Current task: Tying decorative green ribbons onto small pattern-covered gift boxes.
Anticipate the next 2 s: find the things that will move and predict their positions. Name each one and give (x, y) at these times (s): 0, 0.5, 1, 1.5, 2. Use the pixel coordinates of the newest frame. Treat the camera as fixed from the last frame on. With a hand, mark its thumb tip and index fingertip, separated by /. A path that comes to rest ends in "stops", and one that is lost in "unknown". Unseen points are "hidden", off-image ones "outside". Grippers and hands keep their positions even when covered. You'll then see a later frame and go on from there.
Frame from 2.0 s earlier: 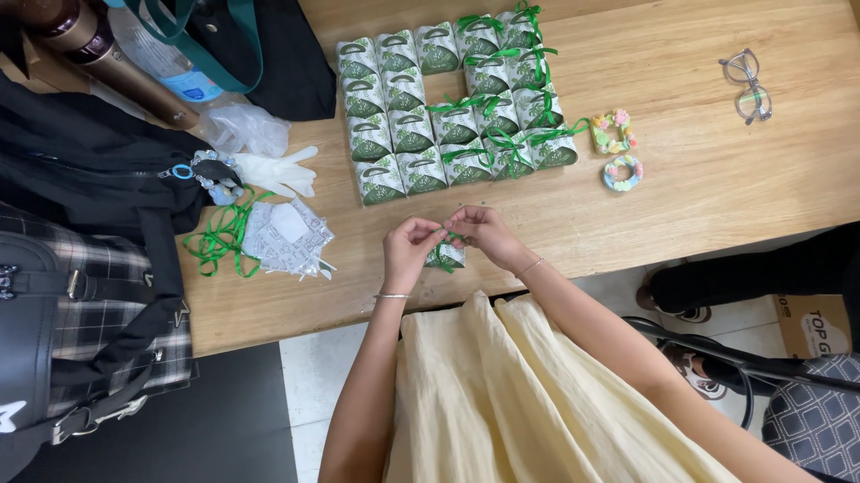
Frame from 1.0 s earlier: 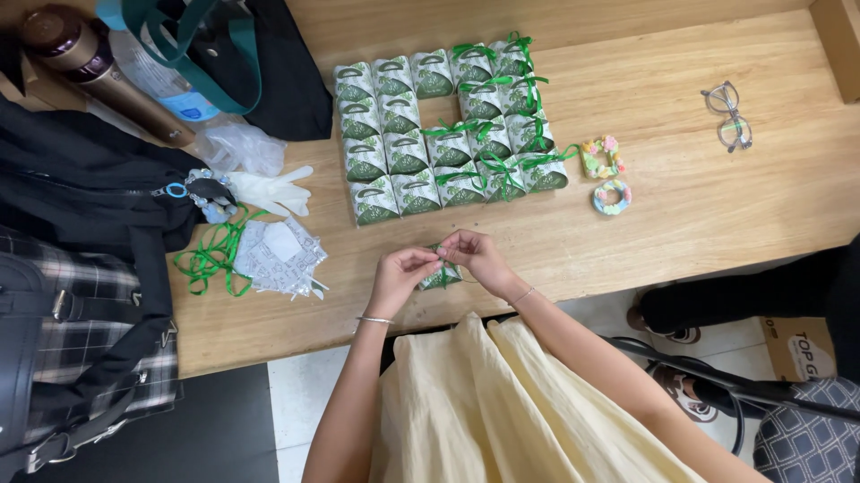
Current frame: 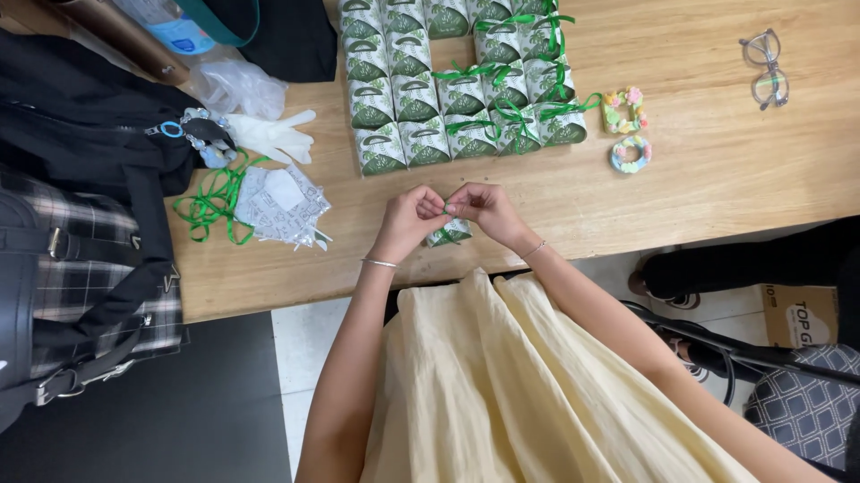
left hand: (450, 217)/(440, 208) (443, 211)/(439, 208) (447, 216)/(444, 210) (428, 216)/(427, 216) (411, 218)/(412, 219)
right hand: (451, 209)/(449, 206) (456, 200)/(451, 208) (454, 202)/(455, 208) (461, 201)/(460, 207) (471, 197)/(468, 205)

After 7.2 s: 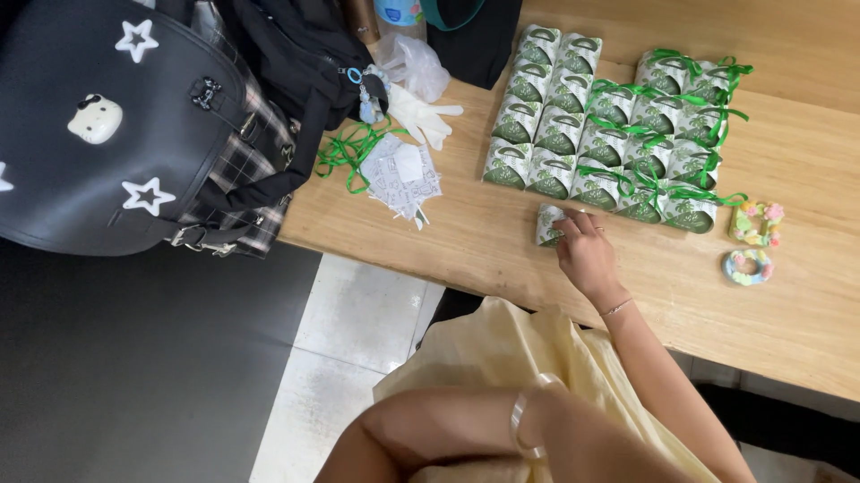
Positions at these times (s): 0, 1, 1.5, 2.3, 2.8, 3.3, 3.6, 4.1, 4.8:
green and white leaf-patterned gift box: (552, 225) (550, 215) (600, 206) (600, 206) (600, 206) (600, 206) (600, 206) (599, 214) (589, 222)
green satin ribbon: hidden hidden hidden (605, 265) (646, 258) (612, 239) (596, 240) (582, 266) (564, 266)
left hand: (744, 371)/(764, 369) (355, 182)/(352, 184) (553, 268)/(549, 265) (532, 274)/(519, 270) (566, 239)/(568, 248) (612, 216)/(620, 218) (589, 211)/(593, 210) (571, 213)/(576, 213) (552, 245)/(555, 233)
right hand: (565, 242)/(556, 227) (551, 244)/(548, 221) (543, 275)/(537, 271) (726, 229)/(740, 211) (711, 241)/(711, 210) (634, 241)/(648, 212) (614, 245)/(608, 238) (597, 253)/(587, 253) (560, 244)/(563, 243)

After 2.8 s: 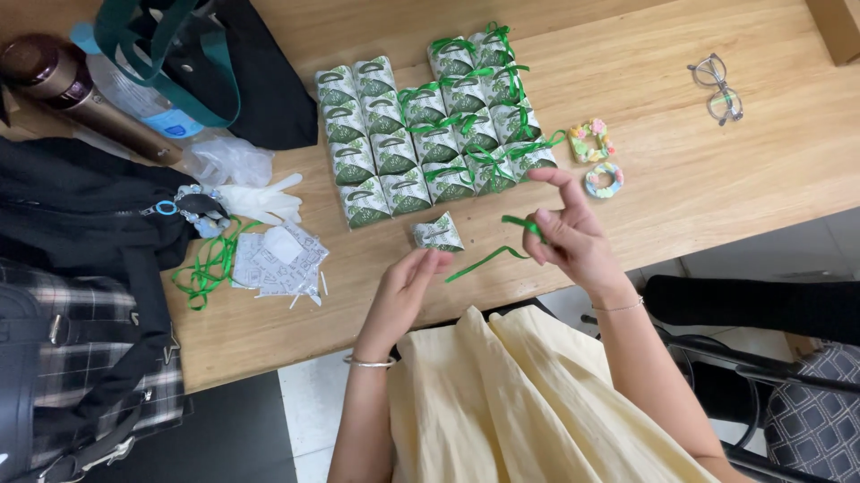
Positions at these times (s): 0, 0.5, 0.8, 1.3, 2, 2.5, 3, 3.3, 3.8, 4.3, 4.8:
green and white leaf-patterned gift box: (437, 235) (437, 235) (437, 235) (442, 236) (444, 241) (468, 239) (473, 248) (433, 262) stops
green satin ribbon: (508, 246) (475, 240) (464, 246) (475, 262) (468, 260) (470, 260) (455, 246) (444, 246) (445, 236) (452, 236) (456, 228)
left hand: (439, 259)/(450, 261) (462, 220)/(474, 213) (441, 226)/(447, 221) (436, 226)/(441, 221) (447, 250)/(443, 238) (447, 250)/(446, 242) (425, 240)/(421, 242) (396, 227)/(392, 232) (392, 209)/(378, 201) (411, 217)/(397, 205) (424, 215)/(404, 200)
right hand: (547, 205)/(534, 173) (492, 233)/(490, 198) (481, 243)/(474, 235) (480, 245)/(474, 248) (453, 244)/(455, 241) (458, 249)/(451, 246) (464, 247)/(467, 252) (483, 247)/(500, 261) (513, 224)/(516, 240) (516, 210)/(494, 221) (491, 216)/(468, 208)

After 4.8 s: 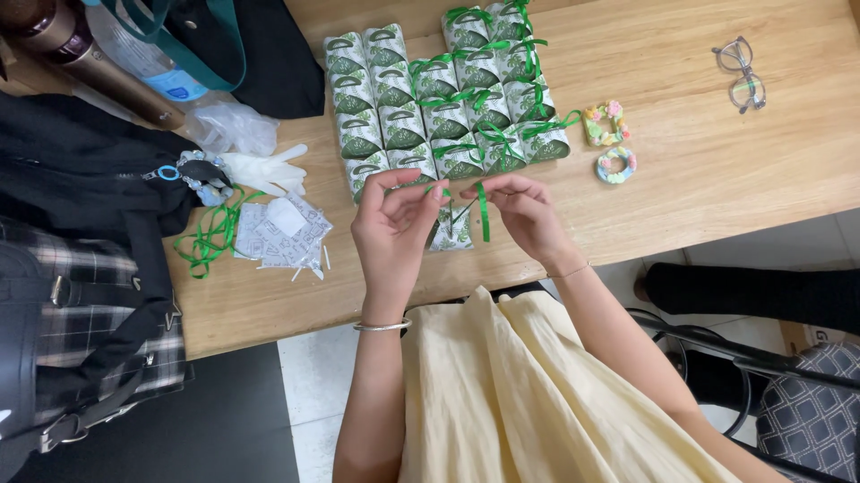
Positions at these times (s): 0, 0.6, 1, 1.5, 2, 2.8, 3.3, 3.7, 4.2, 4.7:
green satin ribbon: (468, 208) (453, 202) (459, 204) (451, 208) (450, 223) (457, 235) (478, 241) (472, 250) (458, 248) (465, 224)
left hand: (436, 193)/(417, 176) (442, 187)/(423, 170) (462, 213)/(422, 158) (461, 229)/(456, 210) (459, 225)/(453, 207) (458, 231)/(448, 210) (462, 242)/(459, 226) (462, 236)/(459, 233) (453, 237)/(459, 236) (414, 227)/(408, 218)
right hand: (504, 198)/(481, 188) (451, 221)/(446, 209) (461, 219)/(453, 212) (461, 224)/(460, 224) (466, 222)/(463, 219) (477, 221)/(482, 220) (473, 244)/(469, 237) (478, 240)/(470, 232) (461, 252)/(455, 236) (511, 200)/(500, 209)

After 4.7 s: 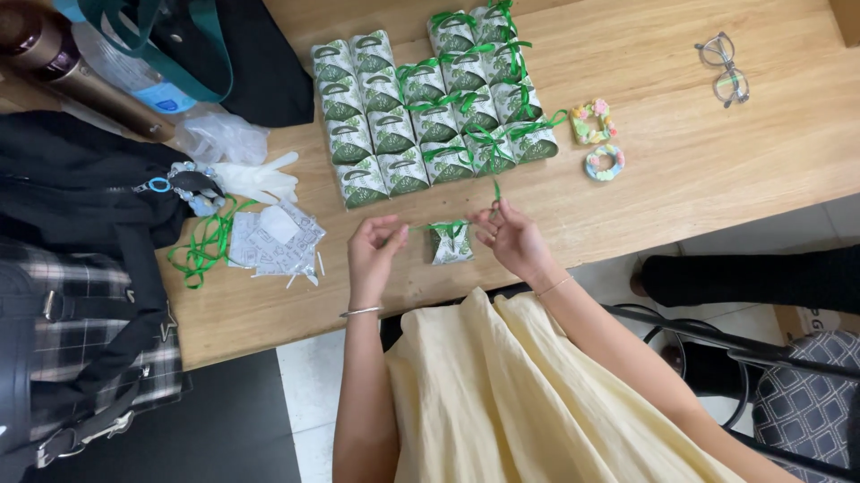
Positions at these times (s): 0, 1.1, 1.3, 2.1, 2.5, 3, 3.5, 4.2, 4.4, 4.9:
green and white leaf-patterned gift box: (450, 241) (454, 245) (464, 247) (461, 246) (460, 250) (460, 246) (455, 247) (460, 250) (460, 249) (458, 260)
green satin ribbon: (457, 225) (463, 240) (507, 202) (464, 240) (460, 250) (456, 238) (457, 228) (454, 231) (450, 233) (454, 249)
left hand: (407, 230)/(400, 221) (458, 260)/(440, 232) (463, 255)/(453, 240) (444, 244)/(438, 246) (441, 259)/(438, 268) (427, 237)/(438, 237) (449, 238)/(450, 227) (452, 242)/(451, 234) (450, 243)/(440, 236) (456, 256)/(451, 230)
right hand: (502, 201)/(491, 210) (486, 233)/(489, 190) (471, 245)/(460, 229) (477, 248)/(464, 243) (479, 246)/(479, 242) (474, 229)/(470, 238) (475, 219)/(466, 215) (464, 232)/(462, 227) (462, 236)/(457, 229) (461, 247)/(453, 239)

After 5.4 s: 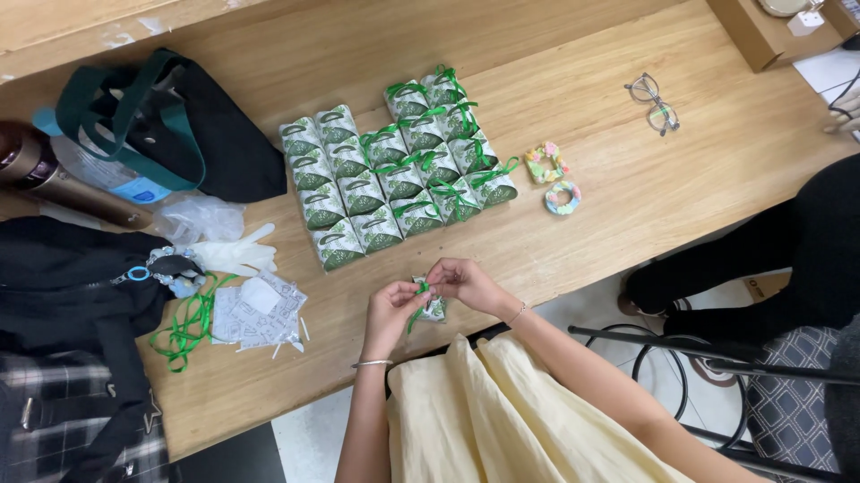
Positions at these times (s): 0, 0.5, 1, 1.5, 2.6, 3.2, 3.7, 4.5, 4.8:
green and white leaf-patterned gift box: (430, 303) (432, 304) (435, 302) (432, 292) (418, 264) (418, 283) (421, 289) stops
left hand: (425, 296)/(423, 289) (425, 297)/(419, 297) (424, 294)/(420, 290) (418, 277)/(422, 269) (414, 282)/(417, 272) (413, 297)/(424, 287) (411, 288)/(415, 287) (407, 283)/(413, 275) (408, 282)/(414, 284)
right hand: (434, 290)/(430, 284) (428, 291)/(425, 291) (429, 284)/(427, 280) (434, 268)/(431, 264) (427, 264)/(425, 260) (427, 275)/(425, 273) (428, 290)/(425, 285) (432, 301)/(429, 299) (432, 303)/(430, 302)

